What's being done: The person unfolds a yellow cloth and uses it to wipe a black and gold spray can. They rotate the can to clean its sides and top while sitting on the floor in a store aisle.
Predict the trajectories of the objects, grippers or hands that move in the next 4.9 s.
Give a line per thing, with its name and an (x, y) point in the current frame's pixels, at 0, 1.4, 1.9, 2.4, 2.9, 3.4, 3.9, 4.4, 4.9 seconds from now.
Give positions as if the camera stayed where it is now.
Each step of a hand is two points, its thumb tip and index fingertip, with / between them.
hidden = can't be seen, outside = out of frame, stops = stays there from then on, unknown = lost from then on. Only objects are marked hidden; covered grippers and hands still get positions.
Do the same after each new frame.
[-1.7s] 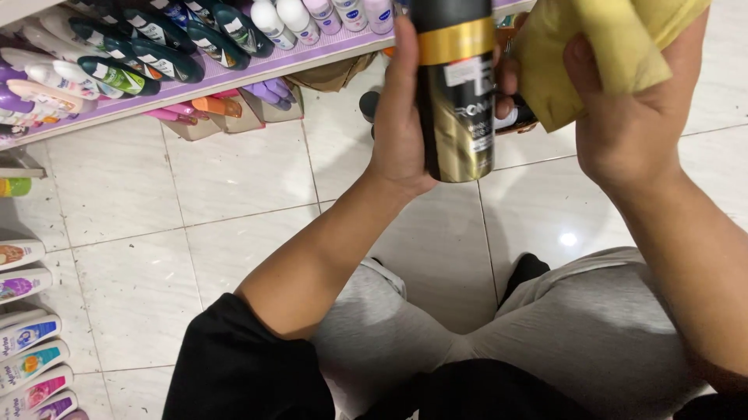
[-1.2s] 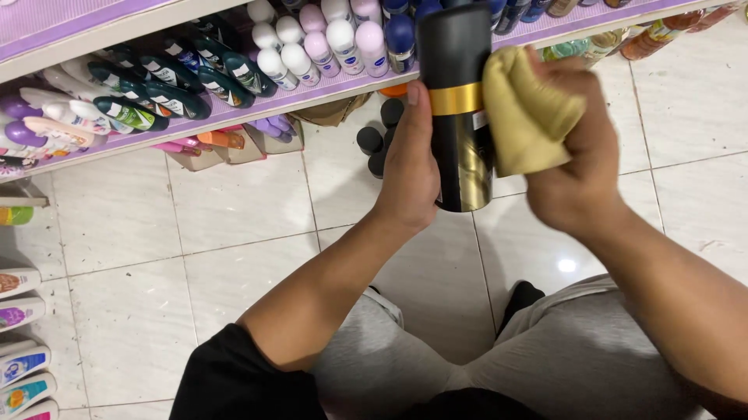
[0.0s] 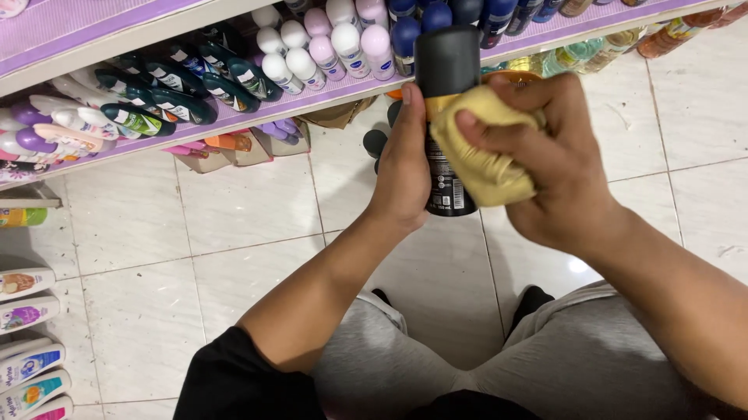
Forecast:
black and gold spray can: (445, 117) (441, 96) (455, 100) (450, 87) (436, 98) (459, 106) (444, 100) (440, 95) (490, 130)
yellow cloth: (489, 149) (546, 125) (497, 137) (492, 167) (552, 155) (494, 113) (466, 154) (499, 170) (585, 96)
left hand: (408, 90)/(449, 79) (411, 61)/(462, 81) (420, 70)/(444, 55) (409, 58)/(446, 44) (396, 71)/(448, 69) (420, 83)/(451, 62) (393, 79)/(474, 74) (400, 77)/(438, 66) (465, 107)/(462, 55)
right hand: (468, 155)/(468, 121) (511, 121)/(523, 87) (498, 148)/(496, 97) (471, 183)/(483, 103) (504, 143)/(499, 171) (445, 194)/(526, 64) (457, 183)/(503, 108) (474, 172)/(493, 145) (510, 134)/(580, 16)

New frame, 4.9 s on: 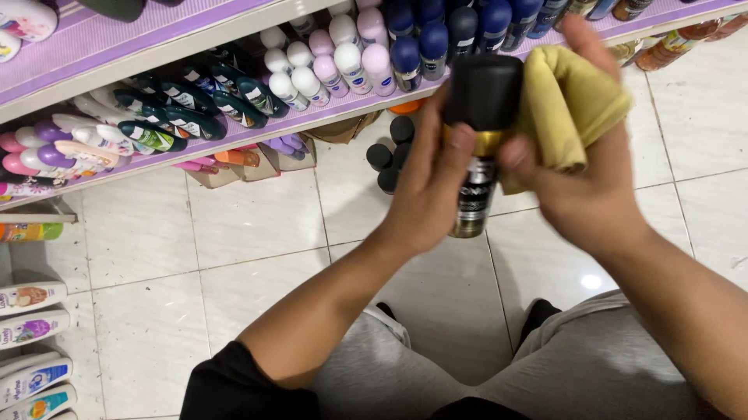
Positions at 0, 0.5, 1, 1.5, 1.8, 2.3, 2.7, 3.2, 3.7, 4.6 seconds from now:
black and gold spray can: (479, 145) (423, 108) (461, 123) (408, 105) (453, 122) (410, 110) (465, 124) (417, 113) (445, 114) (445, 116)
yellow cloth: (568, 111) (460, 199) (524, 123) (456, 231) (546, 115) (459, 236) (549, 116) (453, 245) (560, 123) (474, 181)
left hand: (453, 124)/(450, 74) (392, 101)/(387, 61) (427, 93)/(449, 71) (364, 79)/(388, 49) (413, 92)/(433, 74) (367, 79)/(399, 69) (426, 87)/(458, 78) (373, 83)/(412, 69) (413, 95)/(450, 70) (425, 110)/(428, 79)
right hand: (498, 149)/(558, 36) (452, 215)/(433, 171) (488, 123)/(513, 72) (447, 247)/(432, 203) (503, 110)/(529, 64) (450, 254)/(434, 210) (516, 117)/(542, 62) (442, 259)/(424, 219) (516, 131)/(576, 43) (476, 193)/(475, 136)

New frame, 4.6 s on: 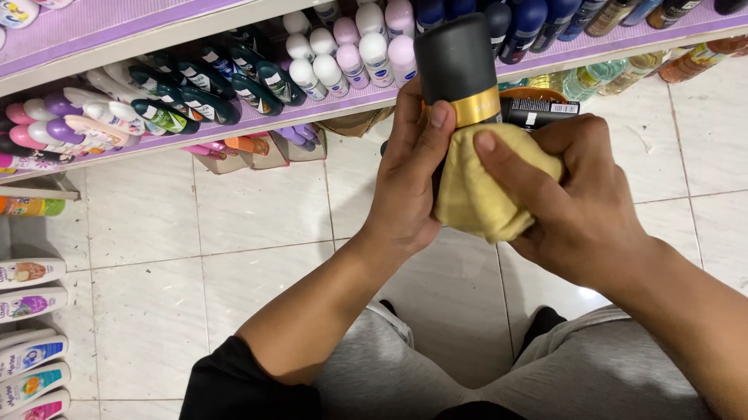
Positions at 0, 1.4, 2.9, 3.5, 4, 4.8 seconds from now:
black and gold spray can: (464, 117) (490, 113) (469, 99) (499, 109) (446, 94) (454, 107)
yellow cloth: (489, 184) (585, 106) (488, 231) (608, 95) (477, 227) (480, 184)
left hand: (444, 109)/(448, 80) (472, 110)/(482, 82) (437, 102)/(479, 90) (461, 109)/(490, 78) (410, 97)/(444, 81) (418, 107)/(458, 89)
right hand: (489, 197)/(492, 138) (544, 138)/(588, 46) (474, 237)/(464, 192) (577, 118)/(637, 34) (478, 223)/(453, 200) (469, 194)/(461, 178)

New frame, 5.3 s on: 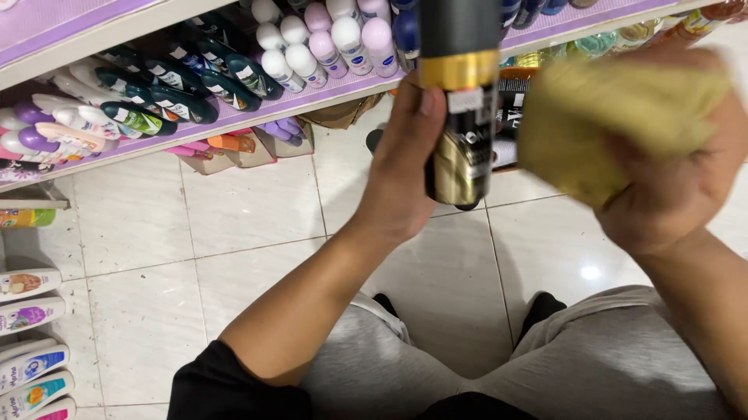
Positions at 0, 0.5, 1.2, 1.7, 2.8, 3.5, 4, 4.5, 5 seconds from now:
black and gold spray can: (460, 91) (455, 100) (484, 95) (459, 92) (457, 83) (477, 91) (459, 68) (478, 87) (454, 58)
yellow cloth: (608, 123) (500, 157) (614, 79) (485, 221) (490, 221) (506, 180) (593, 196) (525, 137) (613, 151)
left hand: (434, 100)/(456, 72) (414, 97)/(448, 65) (453, 97)/(482, 60) (422, 96)/(447, 73) (399, 89)/(467, 88) (430, 88)/(470, 71) (419, 76)/(476, 58) (443, 84)/(493, 52) (410, 61)/(464, 45)
right hand: (607, 142)/(616, 91) (507, 176)/(497, 155) (614, 107)/(648, 14) (485, 251)/(462, 223) (504, 227)/(474, 208) (493, 201)/(485, 187) (597, 213)/(612, 135) (515, 149)/(519, 119) (605, 173)/(626, 78)

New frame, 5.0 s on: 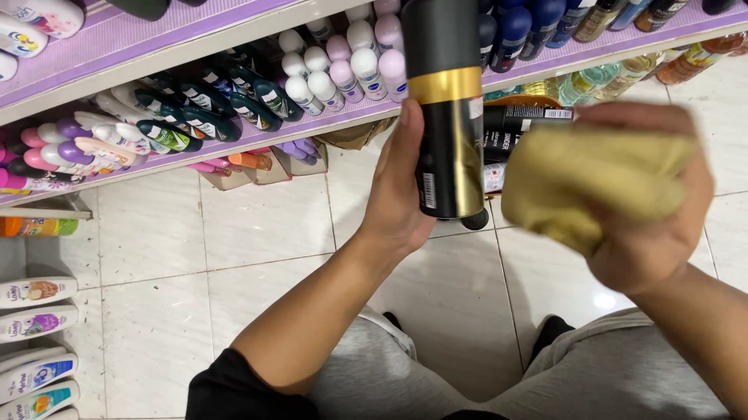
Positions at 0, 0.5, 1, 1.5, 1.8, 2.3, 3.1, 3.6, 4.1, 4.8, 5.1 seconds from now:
black and gold spray can: (448, 105) (461, 122) (470, 114) (444, 107) (476, 113) (501, 146) (520, 173) (515, 174) (521, 172) (511, 178) (514, 180)
yellow cloth: (590, 181) (514, 170) (586, 174) (476, 232) (566, 203) (574, 203) (649, 119) (629, 127) (650, 136) (660, 122) (616, 149)
left hand: (409, 107)/(456, 94) (427, 116)/(483, 103) (437, 110)/(473, 87) (403, 101)/(458, 111) (458, 114)/(485, 99) (485, 134)/(507, 97) (539, 207)/(531, 119) (536, 203)/(528, 117) (534, 191)/(525, 121) (532, 214)/(526, 132) (539, 208)/(524, 133)
right hand: (584, 199)/(595, 120) (504, 184)/(508, 148) (592, 186)/(590, 137) (482, 240)/(453, 212) (543, 208)/(528, 155) (503, 187)/(514, 165) (631, 181)/(637, 54) (563, 191)/(622, 80) (556, 210)/(607, 80) (590, 203)/(614, 103) (545, 202)/(580, 99)

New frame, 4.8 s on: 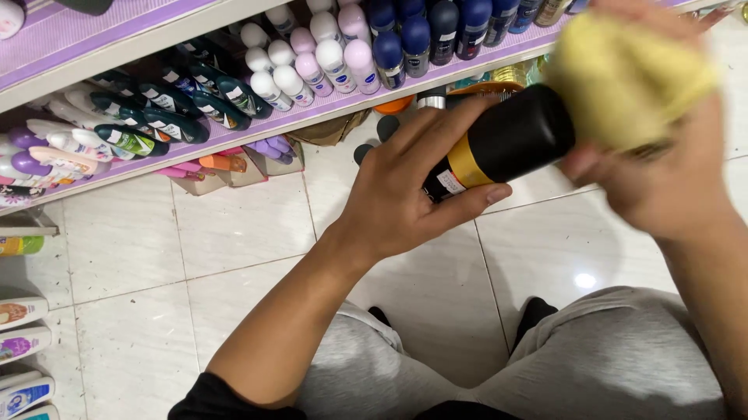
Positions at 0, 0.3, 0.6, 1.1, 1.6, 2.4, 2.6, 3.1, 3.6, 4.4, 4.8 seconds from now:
black and gold spray can: (479, 154) (483, 157) (487, 151) (481, 131) (457, 128) (454, 130) (469, 130) (465, 148) (480, 146) (482, 150) (477, 158)
yellow cloth: (625, 82) (584, 114) (598, 122) (652, 97) (507, 155) (539, 166) (601, 119) (546, 178) (646, 83) (627, 130) (565, 194)
left hand: (504, 191)/(489, 104) (511, 183)/(488, 105) (512, 182)/(489, 98) (483, 134)/(487, 84) (447, 105)/(471, 82) (434, 99)/(467, 78) (459, 124)/(457, 67) (450, 110)/(484, 114) (449, 116)/(485, 89) (450, 116)/(493, 92) (452, 113)/(498, 116)
right hand: (561, 173)/(578, 66) (517, 177)/(543, 64) (525, 154)/(558, 64) (599, 81)/(652, 23) (492, 143)/(506, 107) (505, 163)/(522, 115) (554, 113)/(579, 64) (505, 145)/(530, 98) (601, 85)/(635, 11) (560, 92)/(540, 93) (533, 126)/(567, 144)

